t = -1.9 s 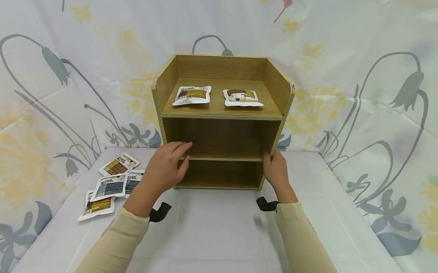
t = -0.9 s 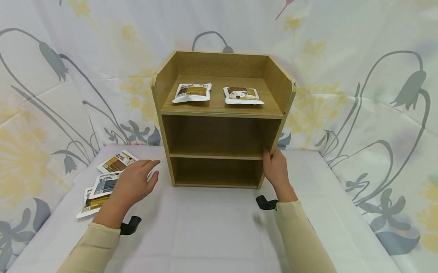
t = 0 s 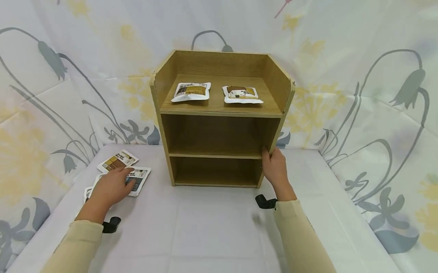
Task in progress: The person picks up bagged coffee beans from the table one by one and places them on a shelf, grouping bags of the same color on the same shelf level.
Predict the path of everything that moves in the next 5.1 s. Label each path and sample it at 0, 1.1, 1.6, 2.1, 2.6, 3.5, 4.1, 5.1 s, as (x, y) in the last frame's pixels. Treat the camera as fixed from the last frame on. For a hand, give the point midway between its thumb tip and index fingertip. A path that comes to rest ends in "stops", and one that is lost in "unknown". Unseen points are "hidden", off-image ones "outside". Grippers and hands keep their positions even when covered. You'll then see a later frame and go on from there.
blue and white coffee bag: (134, 181) (135, 181) (135, 181) (136, 177) (136, 172) (138, 174) (138, 171) (147, 166)
left hand: (137, 175) (139, 186) (138, 188) (142, 184) (140, 176) (136, 165) (132, 163) (140, 154)

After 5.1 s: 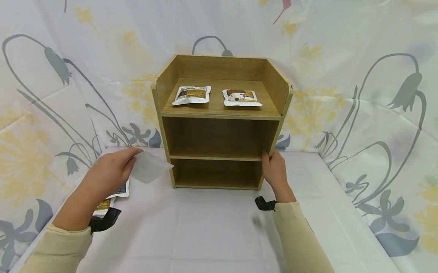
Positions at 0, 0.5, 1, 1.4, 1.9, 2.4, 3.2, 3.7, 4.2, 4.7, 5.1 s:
blue and white coffee bag: (148, 166) (158, 157) (172, 149) (181, 146) (186, 145) (193, 148) (194, 145) (195, 142) (196, 139) stops
left hand: (142, 156) (152, 149) (165, 142) (176, 139) (182, 141) (191, 150) (198, 154) (199, 152) (200, 150) stops

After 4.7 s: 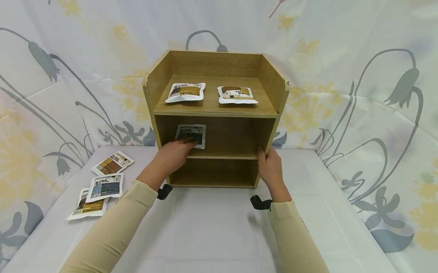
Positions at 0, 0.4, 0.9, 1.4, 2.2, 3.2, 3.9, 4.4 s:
left hand: (196, 147) (195, 147) (192, 148) (191, 152) (167, 160) (139, 174) (130, 185) (125, 190)

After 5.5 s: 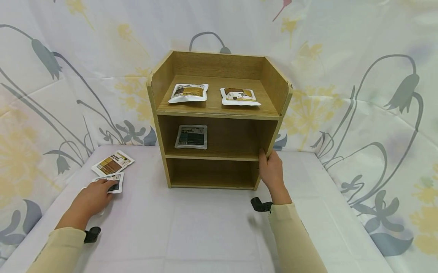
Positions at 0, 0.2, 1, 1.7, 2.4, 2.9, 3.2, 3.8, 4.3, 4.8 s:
blue and white coffee bag: (108, 184) (108, 182) (109, 183) (117, 180) (125, 178) (134, 176) (142, 175) (162, 170) (179, 167) (193, 163)
left hand: (118, 190) (118, 188) (115, 181) (121, 175) (128, 174) (137, 171) (143, 170) (162, 166) (178, 163) (190, 159)

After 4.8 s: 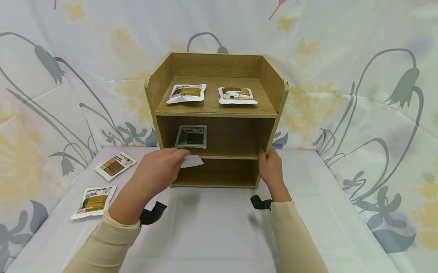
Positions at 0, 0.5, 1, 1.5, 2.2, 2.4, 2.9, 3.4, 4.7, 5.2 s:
blue and white coffee bag: (189, 162) (200, 155) (214, 147) (225, 151) (229, 152) (230, 150) (230, 145) (230, 143) (231, 138) (231, 138)
left hand: (188, 159) (200, 151) (212, 144) (225, 148) (234, 154) (235, 154) (236, 154) (237, 153) (239, 148) (237, 151)

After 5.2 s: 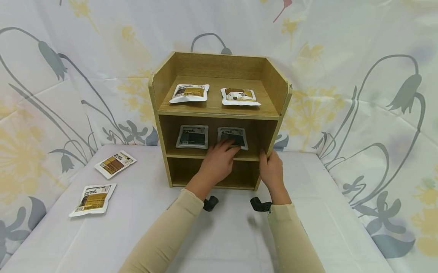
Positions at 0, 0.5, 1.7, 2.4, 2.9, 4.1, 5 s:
left hand: (238, 152) (229, 156) (211, 163) (195, 176) (182, 182) (148, 190) (128, 195)

